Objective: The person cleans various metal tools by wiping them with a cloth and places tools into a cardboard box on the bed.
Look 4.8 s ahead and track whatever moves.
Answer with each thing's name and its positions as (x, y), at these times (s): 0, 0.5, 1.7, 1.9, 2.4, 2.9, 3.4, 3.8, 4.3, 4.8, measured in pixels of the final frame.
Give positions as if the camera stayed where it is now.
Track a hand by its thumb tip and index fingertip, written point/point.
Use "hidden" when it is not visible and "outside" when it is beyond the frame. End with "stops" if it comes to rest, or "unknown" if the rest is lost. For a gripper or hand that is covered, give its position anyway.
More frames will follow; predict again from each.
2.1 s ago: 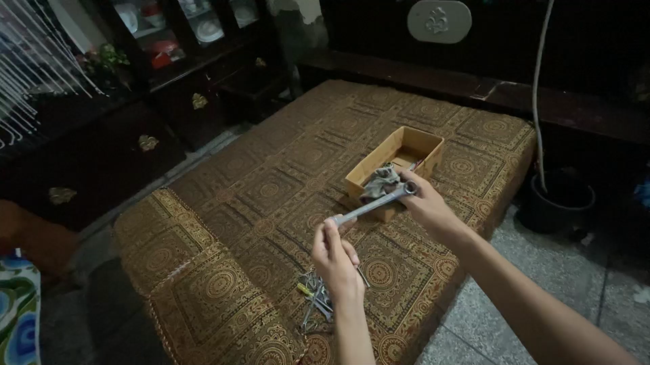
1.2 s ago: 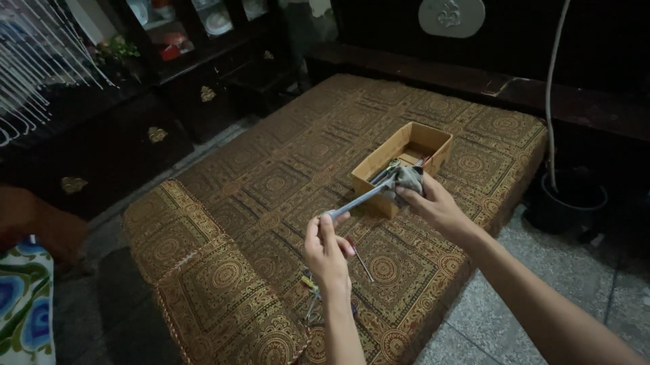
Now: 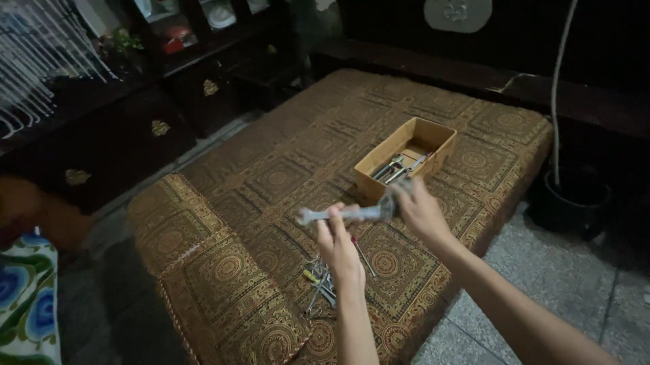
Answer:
grey cloth rag: (396, 197) (360, 196) (380, 243) (379, 270) (401, 265) (385, 284) (389, 288) (382, 268) (383, 267) (383, 254)
silver combination wrench: (343, 214) (362, 207) (346, 227) (340, 226) (315, 225) (315, 227) (316, 228) (351, 204) (365, 222) (379, 224)
left hand: (329, 212)/(338, 205) (363, 216)/(368, 216) (370, 219)/(360, 211) (362, 216)/(352, 208) (306, 217)/(312, 205) (309, 221)/(298, 205) (308, 222)/(300, 206) (361, 222)/(357, 213) (355, 216)/(352, 215) (328, 212)/(329, 210)
right hand: (399, 188)/(402, 189) (365, 197)/(361, 175) (401, 199)/(400, 182) (373, 223)/(367, 215) (371, 239)/(365, 229) (358, 248)/(354, 237) (352, 256)/(349, 241) (370, 215)/(364, 221) (367, 218)/(378, 215) (367, 232)/(368, 234)

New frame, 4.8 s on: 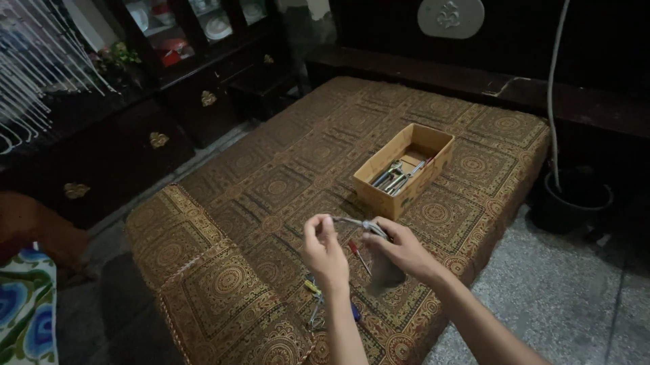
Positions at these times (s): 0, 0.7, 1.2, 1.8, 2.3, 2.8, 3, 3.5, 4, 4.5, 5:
grey cloth rag: (382, 261) (386, 257) (374, 247) (370, 255) (376, 207) (375, 211) (380, 204) (316, 214) (345, 253) (396, 240) (458, 194)
silver combination wrench: (378, 230) hidden hidden hidden (400, 194) (406, 218) (415, 206) (435, 194) (429, 218) (461, 202) (496, 163)
left hand: (326, 219)/(327, 216) (360, 224)/(359, 232) (357, 225)/(350, 236) (346, 224)/(346, 237) (350, 226)/(349, 243) (375, 219)/(371, 237) (382, 225)/(376, 244) (271, 232)/(285, 230) (343, 220)/(322, 230) (386, 204)/(371, 217) (474, 179)/(448, 175)
right hand: (365, 238)/(367, 240) (372, 233)/(366, 222) (372, 233)/(380, 222) (366, 236)/(365, 227) (392, 208)/(397, 208) (385, 213)/(385, 209) (395, 197)/(396, 193) (430, 186)/(432, 185) (445, 193)/(438, 194) (489, 178)/(477, 178) (517, 147)/(506, 148)

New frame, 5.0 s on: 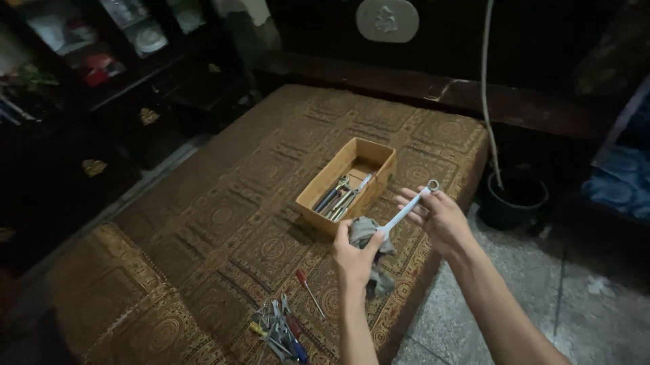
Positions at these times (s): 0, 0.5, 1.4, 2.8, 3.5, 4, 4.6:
grey cloth rag: (370, 248) (366, 238) (329, 197) (348, 206) (345, 208) (341, 207) (323, 170)
silver combination wrench: (406, 210) (388, 200) (350, 173) (359, 189) (360, 181) stops
left hand: (383, 232)/(360, 225) (366, 212)/(346, 209) (334, 186)/(326, 193) (344, 197)/(343, 196) (341, 199)/(340, 198) (336, 198)/(336, 198) (322, 164)/(321, 162)
right hand: (426, 190)/(417, 190) (397, 193)/(392, 197) (350, 177)/(348, 179) (356, 191)/(357, 192) (352, 188)/(351, 187) (357, 184)/(357, 187) (322, 158)/(323, 159)

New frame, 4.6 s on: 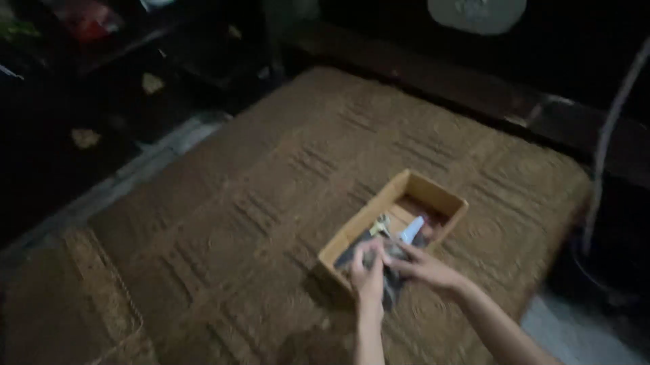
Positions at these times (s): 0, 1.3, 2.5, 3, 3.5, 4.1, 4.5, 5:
grey cloth rag: (384, 269) outside outside outside outside outside outside hidden
left hand: (381, 255)/(379, 248) outside outside outside outside unknown
right hand: (387, 255)/(382, 242) outside outside outside outside outside outside unknown

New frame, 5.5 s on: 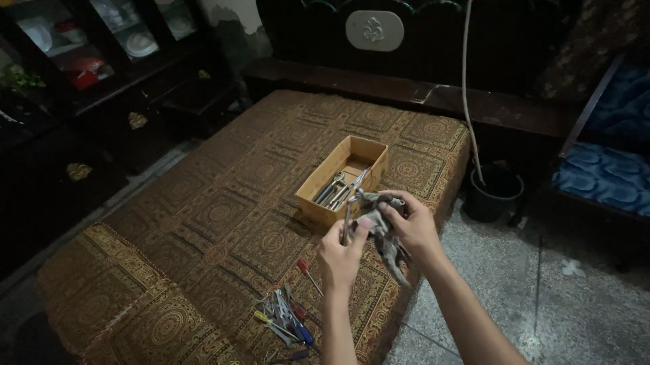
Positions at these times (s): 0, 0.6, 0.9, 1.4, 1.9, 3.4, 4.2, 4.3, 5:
grey cloth rag: (382, 225) (367, 221) (375, 231) (371, 236) (365, 282) (399, 265) (394, 262) (396, 268) (343, 241)
offset double ring spanner: (346, 224) (323, 226) (327, 232) (327, 238) (325, 237) (351, 230) (348, 245) (351, 248) (312, 251)
left hand: (366, 223)/(354, 243) (346, 222)/(347, 231) (350, 226)/(344, 239) (347, 233)/(343, 236) (346, 237)/(339, 236) (353, 229)/(356, 262) (356, 236)/(352, 250) (358, 240)/(347, 269) (310, 242)/(314, 266)
right hand: (383, 208)/(381, 196) (368, 242)/(362, 218) (373, 227)/(370, 224) (367, 234)/(365, 227) (351, 242)/(346, 213) (380, 214)/(374, 212) (372, 222)/(366, 215) (374, 226)/(369, 219) (383, 210)/(379, 214)

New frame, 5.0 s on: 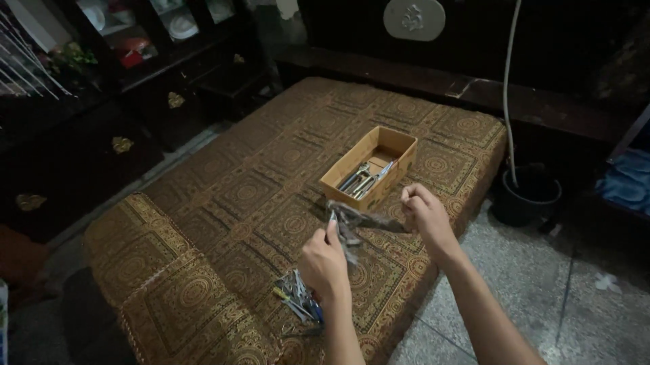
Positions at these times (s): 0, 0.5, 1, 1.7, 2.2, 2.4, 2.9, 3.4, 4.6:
grey cloth rag: (361, 223) (375, 244) (380, 213) (414, 197) (402, 202) (396, 197) (410, 212) (411, 250) (412, 276)
offset double ring spanner: (330, 231) (343, 229) (307, 235) (299, 234) (325, 215) (345, 212) (349, 209) (341, 204) (322, 203)
left hand: (328, 222)/(331, 245) (347, 220)/(340, 241) (308, 225)/(316, 249) (299, 226)/(299, 238) (318, 209)/(331, 210) (360, 206)/(354, 203) (381, 215)/(372, 207) (373, 213)/(364, 211) (318, 195)/(313, 178)
right hand: (403, 196)/(399, 200) (369, 214)/(369, 210) (403, 201)/(407, 214) (473, 165)/(454, 177) (407, 197)/(403, 183) (405, 196)/(408, 176) (399, 210)/(429, 194) (377, 228)/(374, 211) (378, 224)/(373, 213)

